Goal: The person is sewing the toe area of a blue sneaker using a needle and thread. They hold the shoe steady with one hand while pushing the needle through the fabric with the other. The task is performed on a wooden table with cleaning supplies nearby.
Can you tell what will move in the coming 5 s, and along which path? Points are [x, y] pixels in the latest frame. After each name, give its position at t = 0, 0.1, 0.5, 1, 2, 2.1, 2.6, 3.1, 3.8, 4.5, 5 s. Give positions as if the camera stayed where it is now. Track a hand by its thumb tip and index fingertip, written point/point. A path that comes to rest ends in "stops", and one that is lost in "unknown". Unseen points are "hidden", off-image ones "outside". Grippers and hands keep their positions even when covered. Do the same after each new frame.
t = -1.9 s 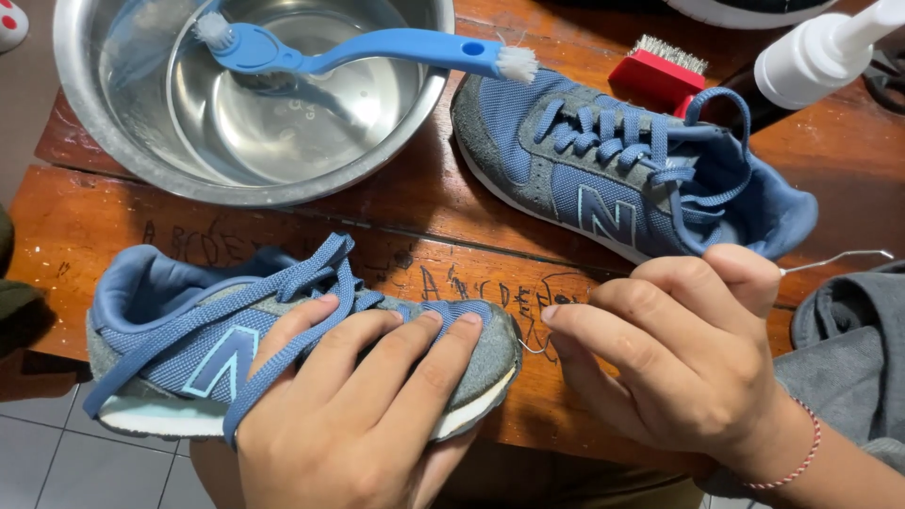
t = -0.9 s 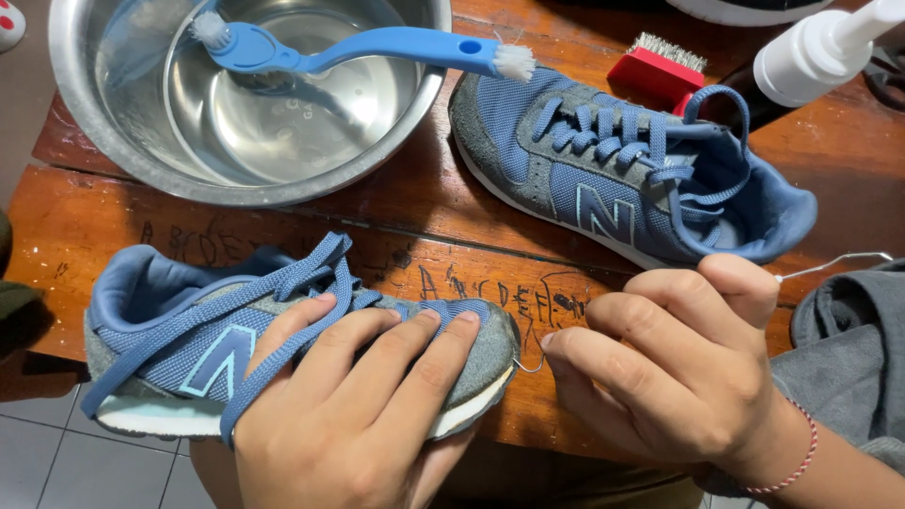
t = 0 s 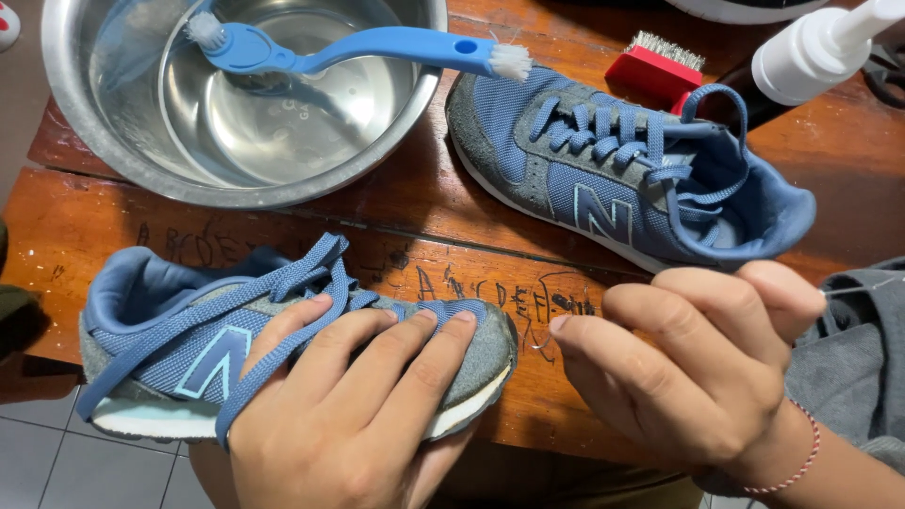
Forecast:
thin metal hooked needle tool: [721, 307] [721, 297] [701, 306] [702, 306] [702, 306] [702, 306] [691, 309] [690, 309] [689, 304] stops
right hand: [573, 330]/[564, 323] [569, 325]/[570, 327] [551, 343]/[554, 341] [553, 344]/[551, 340] [552, 346]/[553, 338] [551, 347]/[551, 340] [564, 348]/[548, 331] [586, 345]/[536, 336] [573, 342]/[539, 334] stops

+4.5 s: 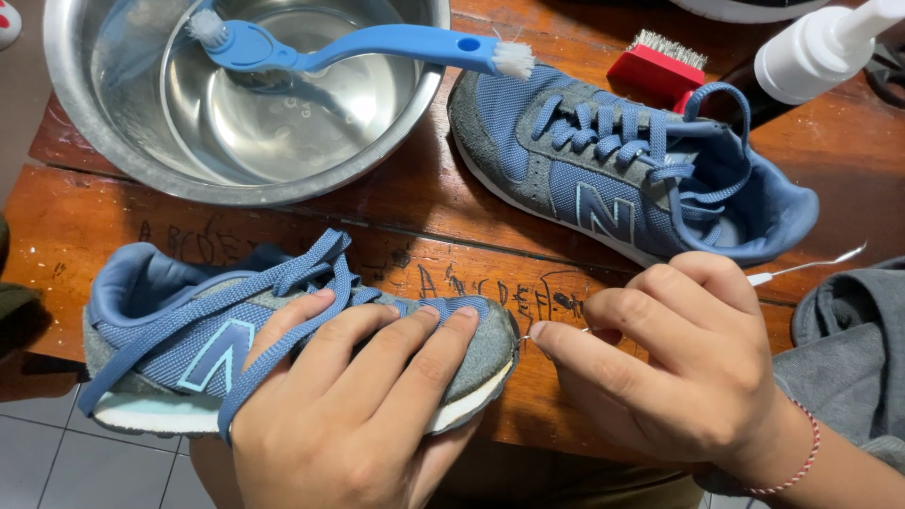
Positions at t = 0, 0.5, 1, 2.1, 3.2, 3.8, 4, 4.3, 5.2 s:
thin metal hooked needle tool: [687, 298] [685, 298] [685, 297] [681, 303] [684, 298] [673, 312] [671, 309] [677, 307] [696, 305]
right hand: [568, 341]/[539, 331] [568, 343]/[538, 332] [568, 343]/[538, 332] [570, 341]/[536, 336] [565, 340]/[539, 330] [563, 359]/[535, 353] [565, 354]/[531, 348] [568, 353]/[533, 347] [569, 350]/[540, 340]

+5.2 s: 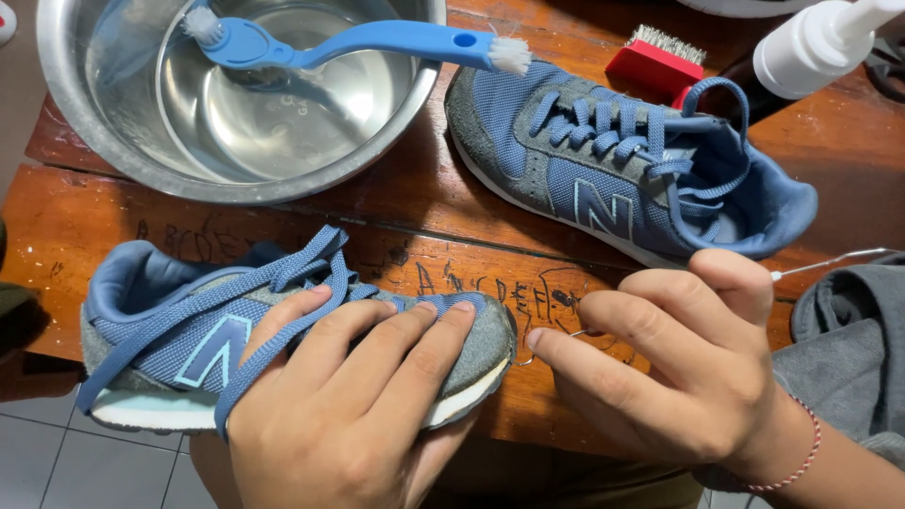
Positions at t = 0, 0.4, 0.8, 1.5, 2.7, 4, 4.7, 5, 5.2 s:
thin metal hooked needle tool: [693, 301] [699, 294] [701, 296] [689, 295] [676, 291] stops

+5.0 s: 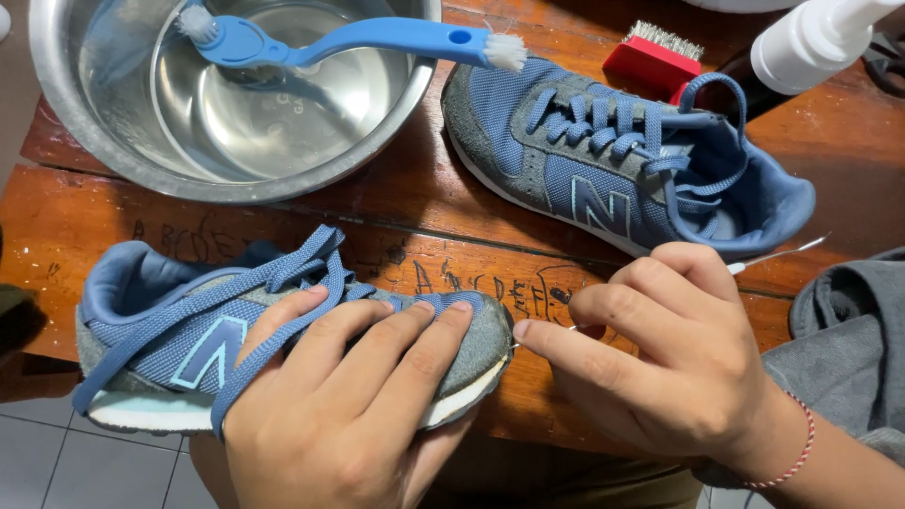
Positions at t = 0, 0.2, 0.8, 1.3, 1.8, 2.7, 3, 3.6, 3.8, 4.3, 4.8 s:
thin metal hooked needle tool: [666, 293] [670, 290] [666, 291] [674, 287] [677, 288] [706, 284] [695, 287] stops
left hand: [478, 363]/[465, 308] [476, 364]/[466, 307] [479, 369]/[466, 309] [476, 372]/[465, 308] [475, 366]/[465, 308] [463, 381]/[463, 309] [463, 378]/[463, 310] [467, 380]/[465, 311] [467, 380]/[465, 311] [463, 381]/[463, 309] [470, 379]/[464, 308]

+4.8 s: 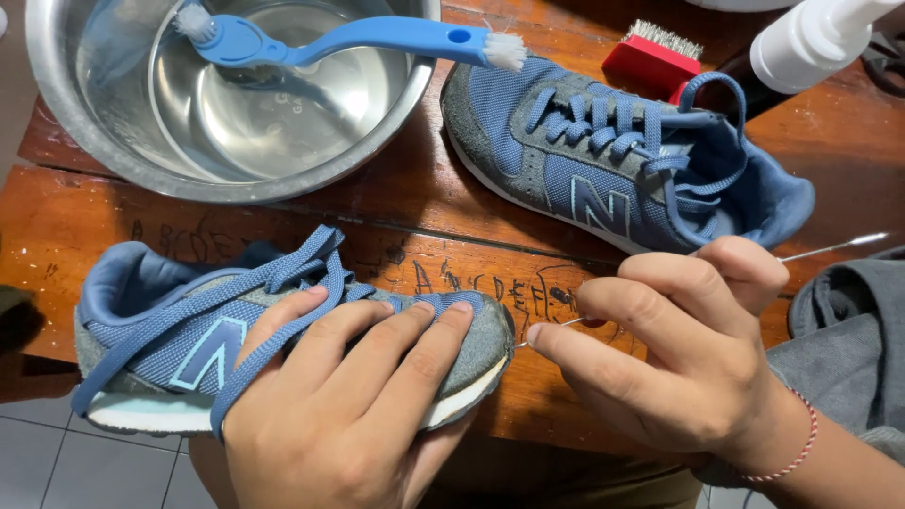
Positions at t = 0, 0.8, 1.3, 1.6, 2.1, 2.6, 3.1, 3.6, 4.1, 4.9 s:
blue sneaker with loose laces: [281, 338] [283, 337] [284, 337] [284, 336] [282, 338] [284, 337] [285, 337] [290, 348] [290, 386] [369, 497]
thin metal hooked needle tool: [697, 288] [692, 284] [694, 288] [692, 287] [695, 288] [695, 285] [696, 285] [679, 300] [794, 319] [704, 324]
left hand: [471, 380]/[465, 308] [468, 378]/[466, 306] [473, 375]/[465, 308] [478, 364]/[465, 305] [475, 376]/[463, 307] [474, 372]/[466, 307] [473, 376]/[465, 308] [478, 367]/[468, 305] [419, 430]/[454, 337] [580, 455]/[558, 436]
right hand: [577, 333]/[535, 331] [576, 329]/[538, 335] [573, 331]/[538, 338] [573, 327]/[539, 336] [578, 333]/[538, 333] [573, 325]/[541, 330] [573, 326]/[542, 332] [525, 373]/[511, 330] [615, 369]/[609, 355] [592, 399]/[586, 396]

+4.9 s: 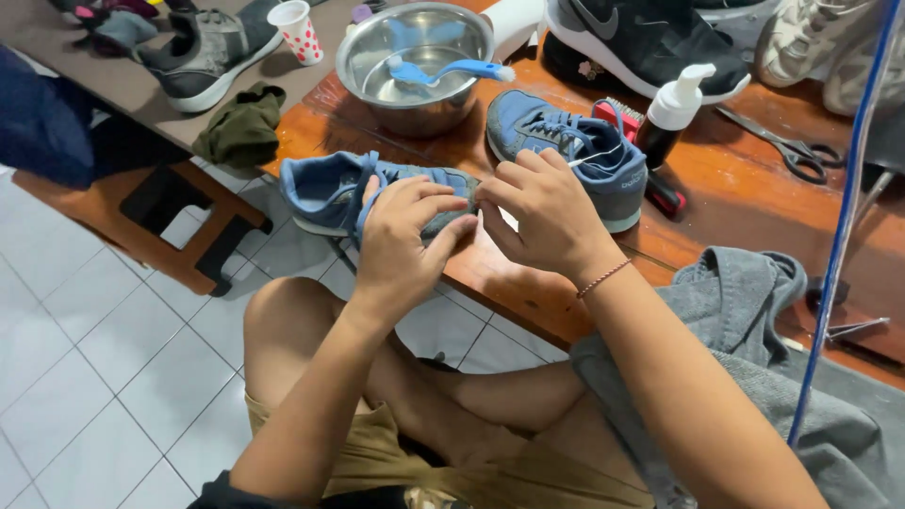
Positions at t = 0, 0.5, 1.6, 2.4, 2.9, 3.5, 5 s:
blue sneaker with loose laces: [376, 199] [379, 200] [304, 156] [359, 241] [347, 318] [332, 280] [324, 170]
thin metal hooked needle tool: [544, 174] [565, 166] [598, 154] [545, 185] [467, 198] [419, 212] [478, 175]
left hand: [470, 220]/[464, 212] [477, 235]/[440, 259] [370, 176]/[394, 127] [406, 288]/[387, 153] [379, 330]/[383, 266] [339, 324]/[383, 223] [392, 203]/[387, 183]
right hand: [485, 198]/[485, 202] [525, 170]/[519, 187] [542, 162]/[538, 166] [488, 199]/[473, 200] [420, 227]/[417, 228] [379, 270]/[351, 241] [448, 198]/[430, 202]

